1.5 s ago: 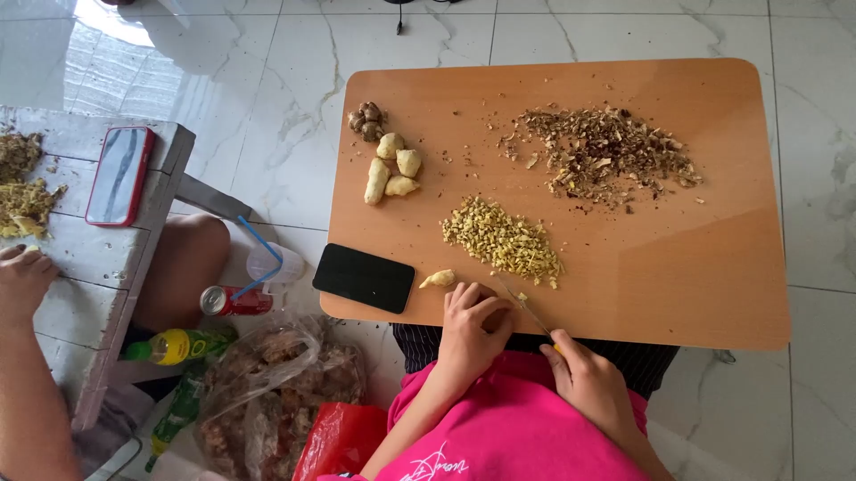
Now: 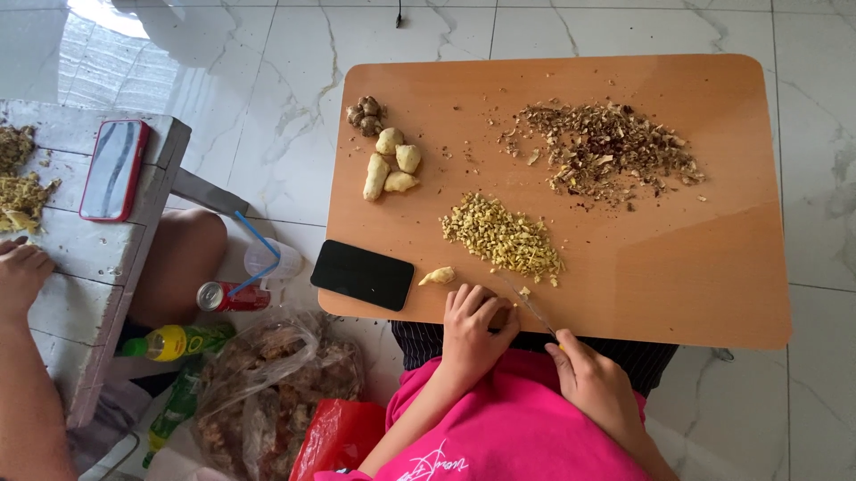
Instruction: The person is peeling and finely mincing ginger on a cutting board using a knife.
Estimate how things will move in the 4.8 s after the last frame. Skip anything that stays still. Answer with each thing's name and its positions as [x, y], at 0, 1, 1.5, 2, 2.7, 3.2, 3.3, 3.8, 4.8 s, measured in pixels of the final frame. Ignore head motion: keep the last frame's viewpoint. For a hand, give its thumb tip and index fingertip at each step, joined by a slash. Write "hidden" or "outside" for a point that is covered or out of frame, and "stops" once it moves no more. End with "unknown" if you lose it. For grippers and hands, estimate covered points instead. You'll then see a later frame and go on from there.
yellow-handled knife: [546, 325] [536, 328] [565, 326] [571, 324] [558, 331] [553, 331] [549, 334] [552, 334] [552, 323]
left hand: [513, 305]/[508, 309] [509, 309]/[504, 314] [514, 300]/[527, 288] [521, 303]/[530, 288] [513, 305]/[515, 290] [510, 305]/[510, 299] [507, 299]/[509, 297] [515, 302]/[511, 303] [517, 302]/[514, 303]
right hand: [551, 355]/[557, 344] [543, 357]/[551, 355] [570, 354]/[575, 346] [575, 355]/[580, 342] [565, 361]/[570, 350] [557, 361]/[562, 354] [557, 365]/[562, 365] [560, 362]/[563, 359] [559, 355]/[564, 346]

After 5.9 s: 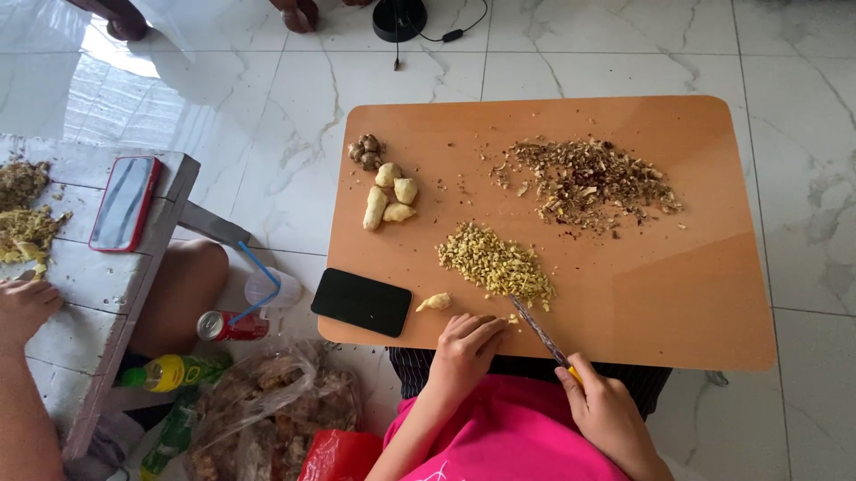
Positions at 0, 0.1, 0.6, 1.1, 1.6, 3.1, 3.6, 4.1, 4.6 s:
yellow-handled knife: [551, 347] [548, 348] [543, 350] [547, 361] [562, 344] [534, 374] [525, 371] [536, 323] [551, 329]
tapered peeled ginger piece: [436, 302] [436, 302] [436, 302] [436, 302] [436, 302] [501, 357] [507, 352] [498, 337] [504, 335]
left hand: [503, 331]/[507, 324] [500, 330]/[504, 322] [503, 332]/[505, 325] [466, 327]/[466, 322] [535, 357]/[539, 325] [502, 368]/[507, 342] [509, 378]/[511, 344] [509, 354]/[503, 329] [514, 351]/[507, 324]
right hand: [559, 378]/[567, 374] [556, 380]/[566, 378] [551, 384]/[563, 378] [556, 386]/[574, 383] [563, 388]/[556, 379] [546, 406]/[527, 358] [537, 403]/[525, 355] [550, 347]/[533, 307] [530, 339]/[539, 349]

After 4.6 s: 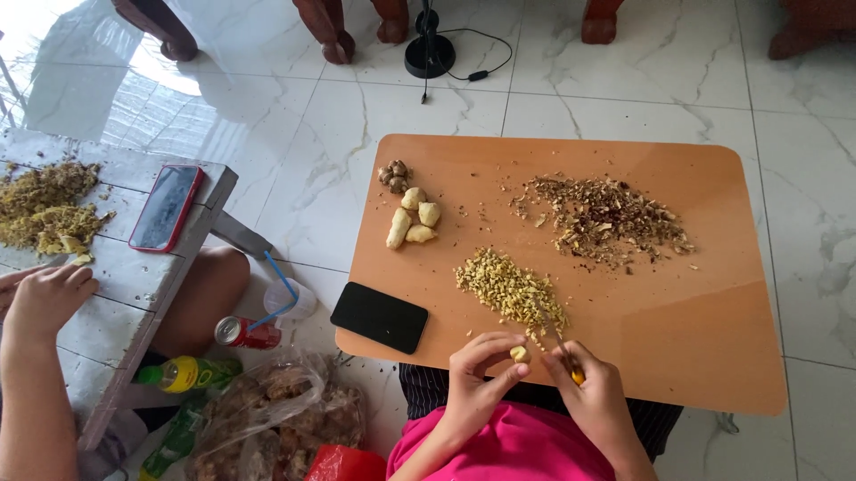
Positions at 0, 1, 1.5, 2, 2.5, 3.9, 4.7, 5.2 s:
yellow-handled knife: [564, 353] [540, 398] [543, 420] [536, 419] [535, 416] [549, 413] [566, 390] [539, 382]
tapered peeled ginger piece: [519, 354] [520, 366] [524, 388] [521, 391] [525, 392] [529, 402] [458, 316] [467, 318]
thin ginger slice: hidden hidden hidden hidden hidden [535, 409] [548, 363] [529, 360]
left hand: [530, 368]/[524, 342] [527, 384]/[521, 356] [530, 390]/[526, 377] [530, 388]/[521, 382] [538, 407]/[518, 396] [541, 410]/[539, 386] [490, 353]/[496, 330] [530, 367]/[530, 360]
right hand: [544, 360]/[552, 372] [552, 420]/[544, 367] [554, 444]/[542, 391] [548, 440]/[538, 398] [552, 440]/[542, 396] [566, 438]/[553, 396] [576, 393]/[540, 360] [547, 402]/[545, 353]

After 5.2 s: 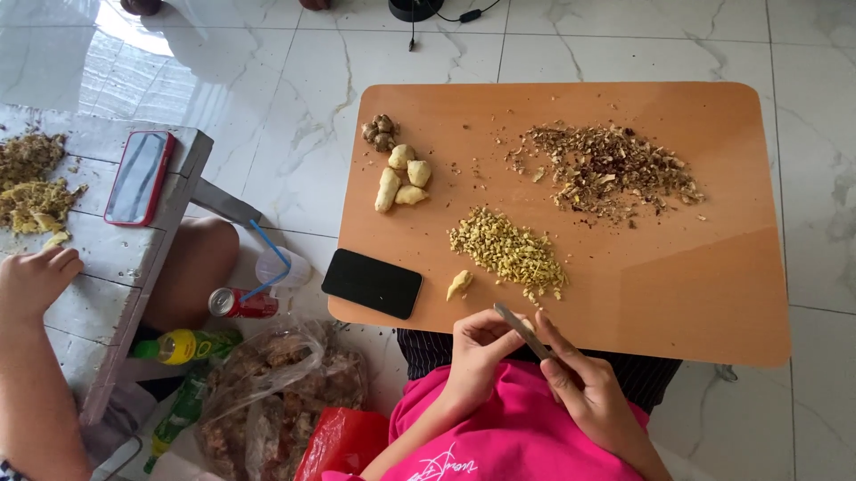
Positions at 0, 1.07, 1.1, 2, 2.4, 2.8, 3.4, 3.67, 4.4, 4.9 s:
yellow-handled knife: [536, 346] [544, 334] [551, 323] [551, 356] [551, 309] [569, 331] [552, 363] [550, 365] [551, 363] [568, 330]
thin ginger slice: [526, 325] [542, 352] [547, 356] [531, 327] [544, 350] [535, 335] [535, 337] [537, 339] [538, 341] [555, 371]
left hand: [527, 331]/[527, 324] [541, 353]/[540, 346] [545, 356]/[545, 351] [525, 335]/[529, 322] [541, 352]/[542, 343] [531, 337]/[534, 327] [529, 342]/[520, 306] [530, 342]/[510, 309] [529, 342]/[501, 316] [550, 371]/[528, 332]
right hand: [545, 366]/[543, 317] [558, 359]/[551, 319] [561, 351]/[555, 314] [558, 373]/[562, 312] [556, 332]/[547, 294] [573, 349]/[585, 284] [560, 384]/[546, 337] [558, 386]/[546, 336] [561, 386]/[550, 333] [571, 351]/[564, 301]

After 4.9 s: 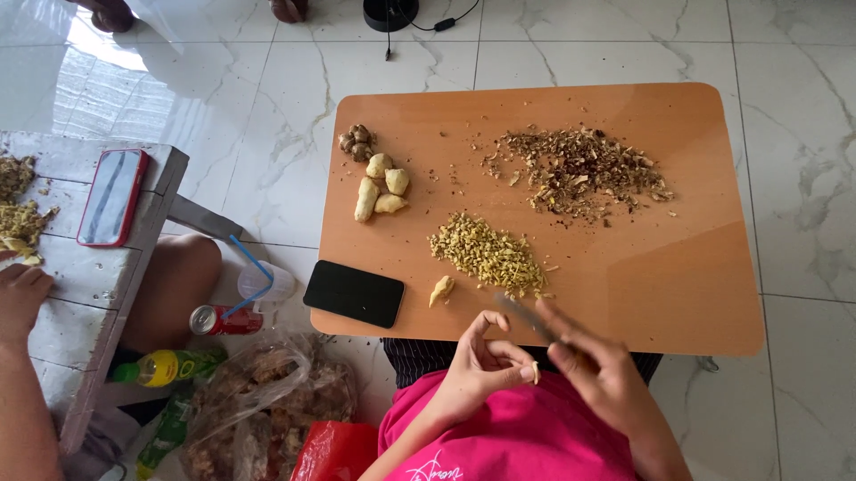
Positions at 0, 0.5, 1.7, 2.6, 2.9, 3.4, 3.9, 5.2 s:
yellow-handled knife: [546, 331] [592, 307] [568, 338] [538, 351] [531, 336] [528, 347] [526, 347] [520, 342]
thin ginger slice: [535, 373] [492, 321] hidden hidden hidden hidden [488, 316] hidden
left hand: [530, 373]/[508, 335] [505, 324]/[499, 322] [488, 302]/[489, 298] [493, 317]/[494, 315] [493, 320]/[494, 316] [492, 321]/[493, 317] [490, 320]/[481, 322] [490, 324]/[482, 320]
right hand: [549, 352]/[540, 303] [582, 328]/[607, 272] [579, 366]/[573, 355] [548, 387]/[562, 383] [542, 371]/[556, 367] [533, 375]/[549, 374] [532, 374]/[544, 371] [527, 372]/[544, 372]

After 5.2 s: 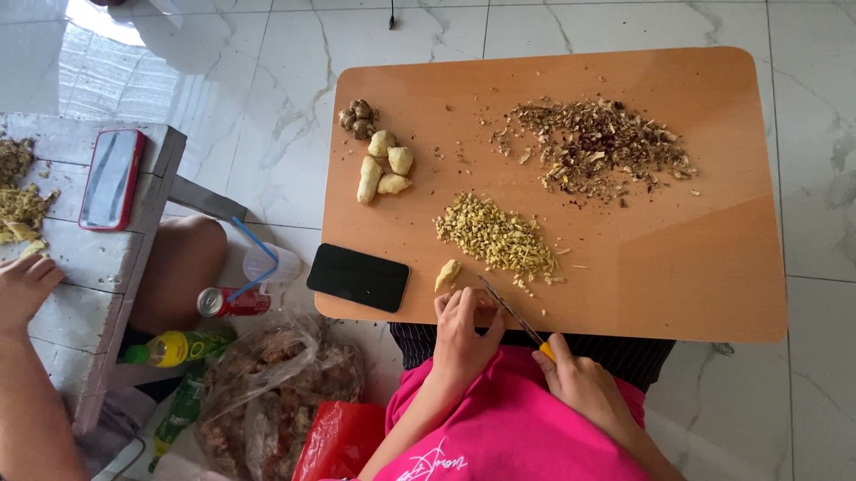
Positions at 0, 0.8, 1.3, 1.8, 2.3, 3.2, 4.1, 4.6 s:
yellow-handled knife: [528, 329] [611, 299] [585, 332] [563, 320] [547, 332] [538, 326] stops
left hand: [498, 312]/[489, 308] [517, 286]/[539, 284] [512, 266]/[517, 271] [495, 308]/[503, 303] [501, 304]/[501, 302] [502, 305]/[500, 311] [494, 324]/[501, 311] [494, 323]/[499, 310]
right hand: [535, 360]/[553, 360] [606, 335]/[604, 347] [591, 367]/[590, 353] [566, 352]/[582, 360] [553, 362]/[569, 363] [542, 355]/[558, 354] stops

